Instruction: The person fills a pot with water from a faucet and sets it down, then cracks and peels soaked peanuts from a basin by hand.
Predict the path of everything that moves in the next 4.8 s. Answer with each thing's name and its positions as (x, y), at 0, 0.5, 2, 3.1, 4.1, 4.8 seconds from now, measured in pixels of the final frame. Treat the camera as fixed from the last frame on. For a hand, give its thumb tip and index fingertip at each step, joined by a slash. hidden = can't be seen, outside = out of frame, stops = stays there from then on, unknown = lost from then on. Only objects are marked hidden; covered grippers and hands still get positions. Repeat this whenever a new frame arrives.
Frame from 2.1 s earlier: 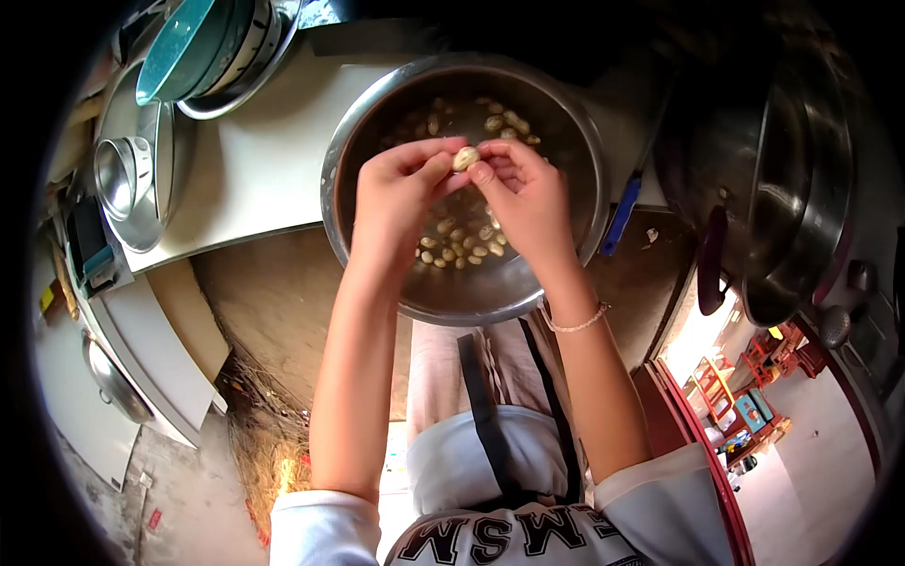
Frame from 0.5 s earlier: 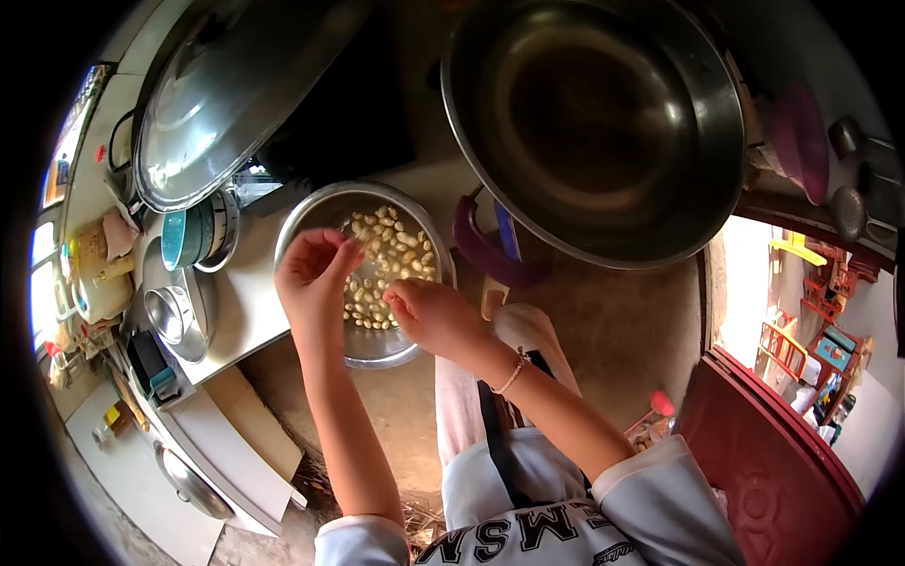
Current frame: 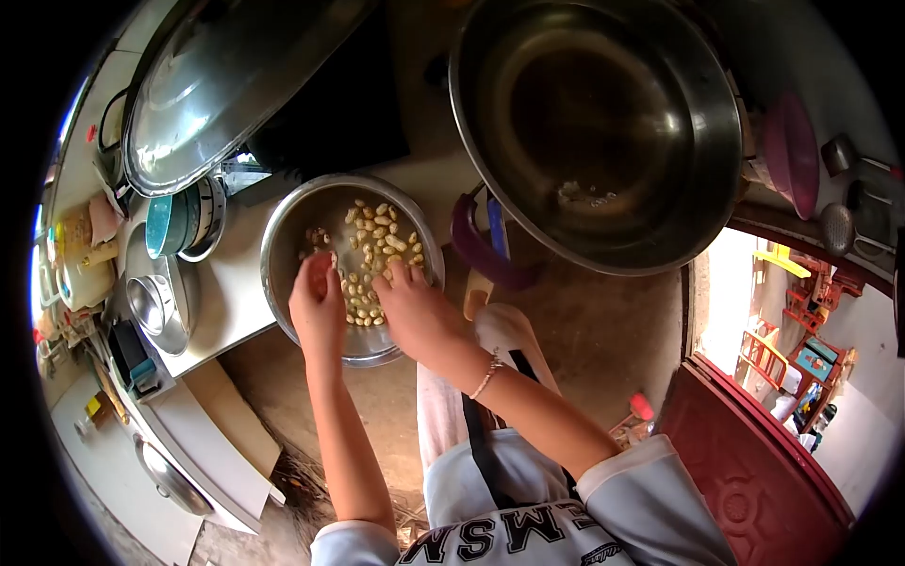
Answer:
left hand: (326, 267)/(327, 256) (310, 282)/(318, 274) (324, 271)/(316, 242) (306, 266)/(318, 262) (299, 289)/(298, 273) (285, 288)/(294, 284)
right hand: (391, 302)/(389, 286) (362, 292)/(354, 288) (324, 265)/(332, 271) (338, 254)/(351, 265) (306, 281)/(289, 266) (288, 283)/(293, 278)

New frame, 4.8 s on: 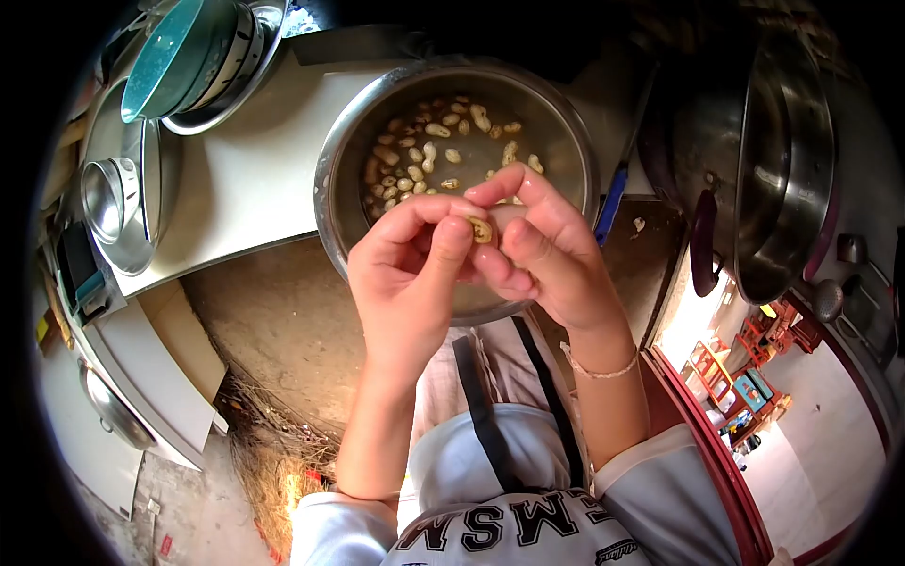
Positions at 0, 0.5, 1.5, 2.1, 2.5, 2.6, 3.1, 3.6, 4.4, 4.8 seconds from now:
round peanut pod with a split seam: hidden hidden (563, 244) (559, 274) (542, 253) (517, 241) (502, 235) (484, 321) (452, 343) (435, 345)
round peanut pod with a dark spot: hidden hidden (556, 220) (551, 249) (537, 227) (515, 208) (510, 202) (565, 207) (537, 333) (500, 363)
small tan peanut pod: hidden hidden (569, 268) (564, 304) (540, 283) (512, 276) (487, 262) hidden hidden (578, 369)
left hand: (465, 218)/(474, 214) (448, 177)/(503, 244) (456, 194)/(496, 207) (441, 272)/(461, 254) (436, 257)/(450, 243) (438, 263)/(444, 244) (496, 267)/(468, 213) (522, 341)/(441, 305) (443, 371)/(412, 296) (409, 368)/(419, 282)
right hand: (514, 220)/(480, 203) (497, 193)/(490, 187) (582, 198)/(529, 192) (596, 241)/(508, 193) (597, 206)/(526, 208) (591, 196)/(497, 183) (553, 206)/(491, 161) (617, 205)/(544, 189) (568, 372)/(533, 285) (474, 392)/(502, 324)

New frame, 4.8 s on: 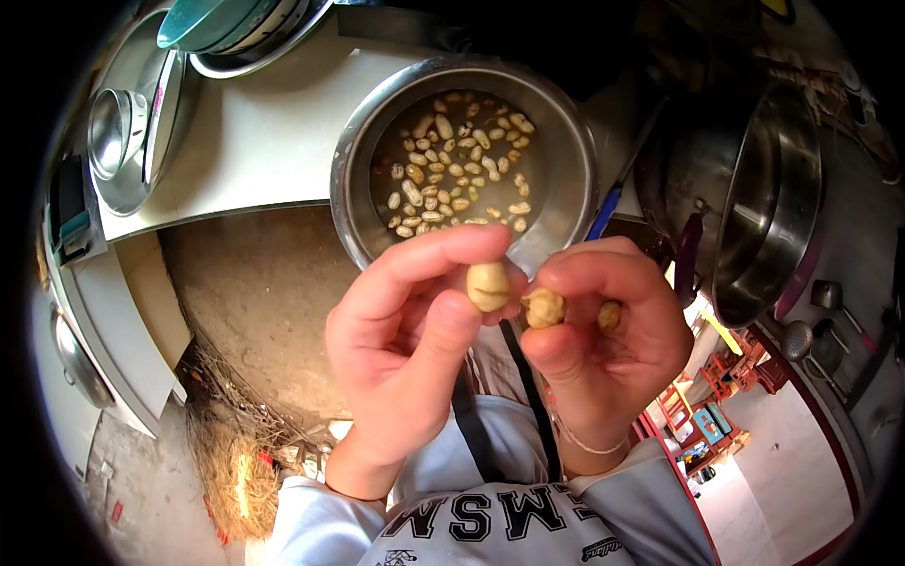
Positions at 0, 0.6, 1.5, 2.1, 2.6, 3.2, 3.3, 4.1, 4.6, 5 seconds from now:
round peanut pod with a split seam: (488, 286) (472, 289) (436, 293) (457, 305) (464, 294) (469, 255) (469, 250) (474, 216) (443, 204) (438, 234)
round peanut pod with a dark spot: (543, 307) (507, 306) (479, 307) (480, 307) (494, 300) (503, 244) (504, 238) (510, 200) (481, 181) (496, 241)
small tan peanut pod: (609, 316) (580, 323) (540, 325) (547, 331) (552, 312) hidden hidden hidden hidden hidden
left hand: (462, 304)/(480, 230) (480, 320)/(471, 245) (446, 320)/(441, 239) (456, 308)/(442, 263) (468, 302)/(451, 252) (465, 194)/(463, 189) (457, 188)/(454, 181) (474, 228)/(470, 189) (445, 213)/(443, 183) (440, 249)/(425, 199)
right hand: (514, 334)/(550, 273) (484, 329)/(516, 279) (457, 331)/(484, 279) (459, 324)/(488, 277) (472, 329)/(503, 272) (499, 188)/(504, 187) (501, 187)/(505, 189) (504, 200)/(489, 194) (485, 165)/(469, 181) (500, 243)/(473, 211)

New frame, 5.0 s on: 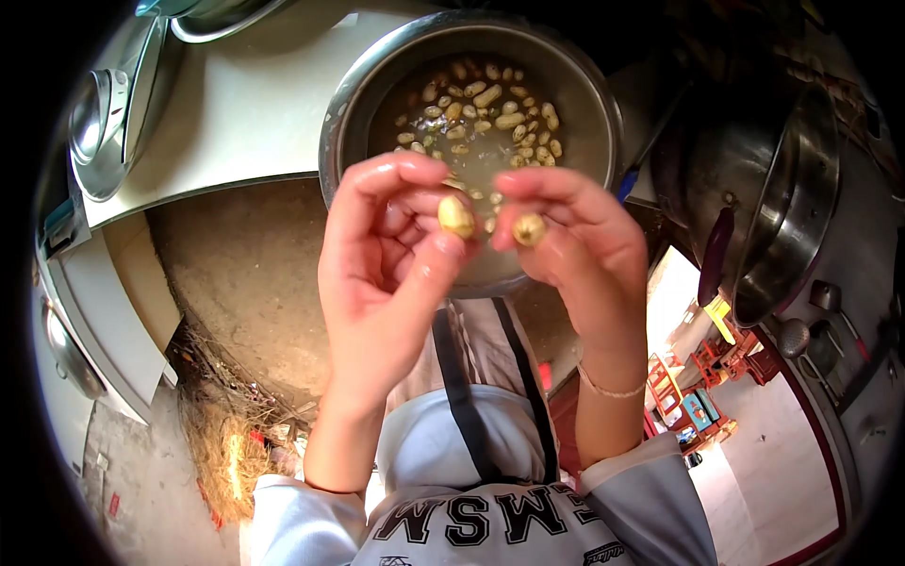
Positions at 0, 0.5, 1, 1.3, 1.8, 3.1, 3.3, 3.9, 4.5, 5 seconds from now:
round peanut pod with a split seam: (455, 216) (494, 285) (492, 294) (492, 283) (500, 272) (503, 247) (500, 239) (516, 235) (480, 195) (502, 204)
round peanut pod with a dark spot: (529, 228) (547, 303) (541, 308) (537, 298) (545, 286) (541, 271) (531, 269) (552, 169) (514, 157) (526, 189)
left hand: (457, 236)/(439, 171) (492, 317)/(478, 235) (523, 330)/(469, 239) (511, 314)/(461, 230) (523, 326)/(480, 230) (515, 291)/(483, 197) (514, 275)/(479, 191) (502, 248)/(521, 181) (477, 203)/(475, 166) (501, 219)/(494, 177)
right hand: (534, 232)/(500, 189) (541, 324)/(562, 272) (547, 335)/(574, 281) (542, 331)/(568, 275) (552, 322)/(568, 263) (534, 293)/(544, 243) (538, 294)/(540, 253) (557, 169)/(554, 156) (512, 161)/(512, 155) (517, 202)/(530, 186)

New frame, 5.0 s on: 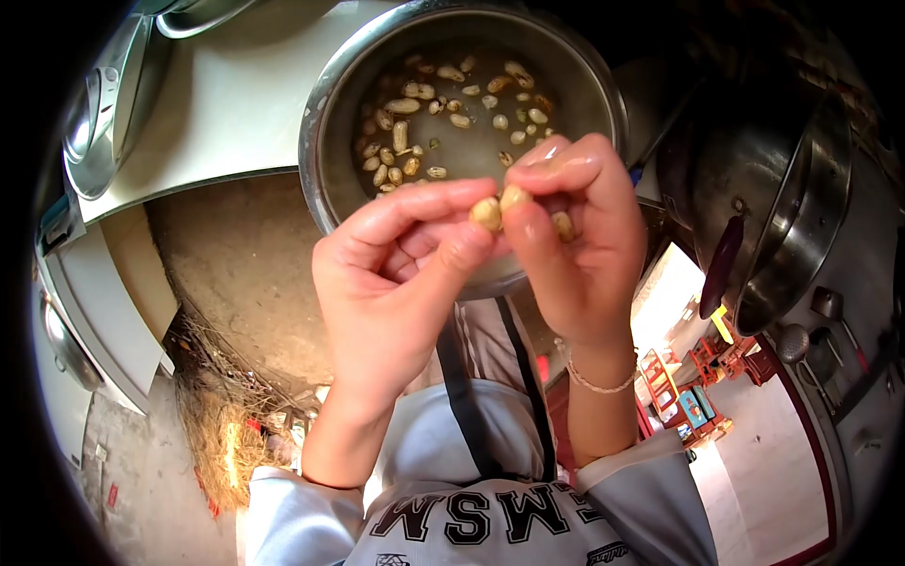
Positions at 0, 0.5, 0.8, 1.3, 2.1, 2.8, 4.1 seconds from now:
round peanut pod with a split seam: (486, 214) (479, 234) (464, 234) (447, 185) (495, 140) hidden hidden
round peanut pod with a dark spot: (515, 197) (508, 201) (495, 198) hidden hidden hidden hidden
left hand: (484, 231)/(478, 181) (474, 248)/(468, 199) (454, 248)/(453, 202) (463, 190)/(473, 168) (491, 144)/(491, 124) (238, 283)/(247, 302) (535, 279)/(550, 261)
right hand: (503, 212)/(519, 193) (500, 215)/(512, 200) (498, 199)/(511, 197) (504, 209)/(512, 208) (506, 199)/(514, 195) (490, 223)/(495, 221) (606, 216)/(581, 238)

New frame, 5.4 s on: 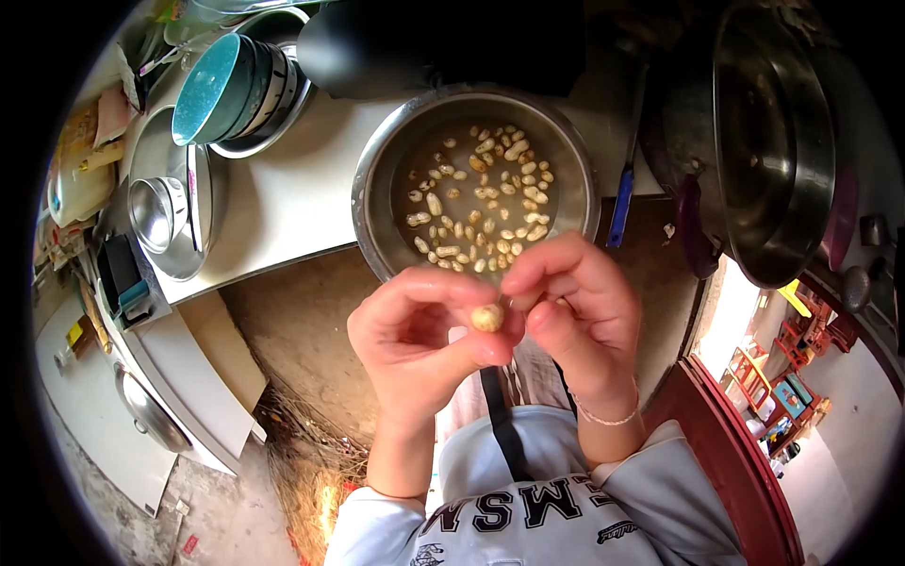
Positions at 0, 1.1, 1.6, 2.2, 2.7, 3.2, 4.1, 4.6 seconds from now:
round peanut pod with a split seam: (486, 317) (572, 366) (556, 381) (540, 388) (524, 359) (528, 280) (665, 251) (730, 237)
oval yellow-brown peanut pod: hidden (613, 366) (587, 388) (572, 390) (586, 350) (567, 269) hidden hidden
left hand: (508, 348)/(475, 290) (587, 376)/(565, 348) (571, 386)/(549, 364) (556, 397)/(530, 367) (525, 375)/(513, 331) (525, 282)/(522, 258) (485, 180)/(504, 194) (726, 236)/(729, 220)
right hand: (535, 312)/(514, 281) (627, 391)/(617, 341) (583, 406)/(594, 362) (568, 410)/(580, 373) (570, 363)/(582, 326) (560, 277)/(569, 258) (543, 198)/(541, 194) (544, 223)/(541, 225)

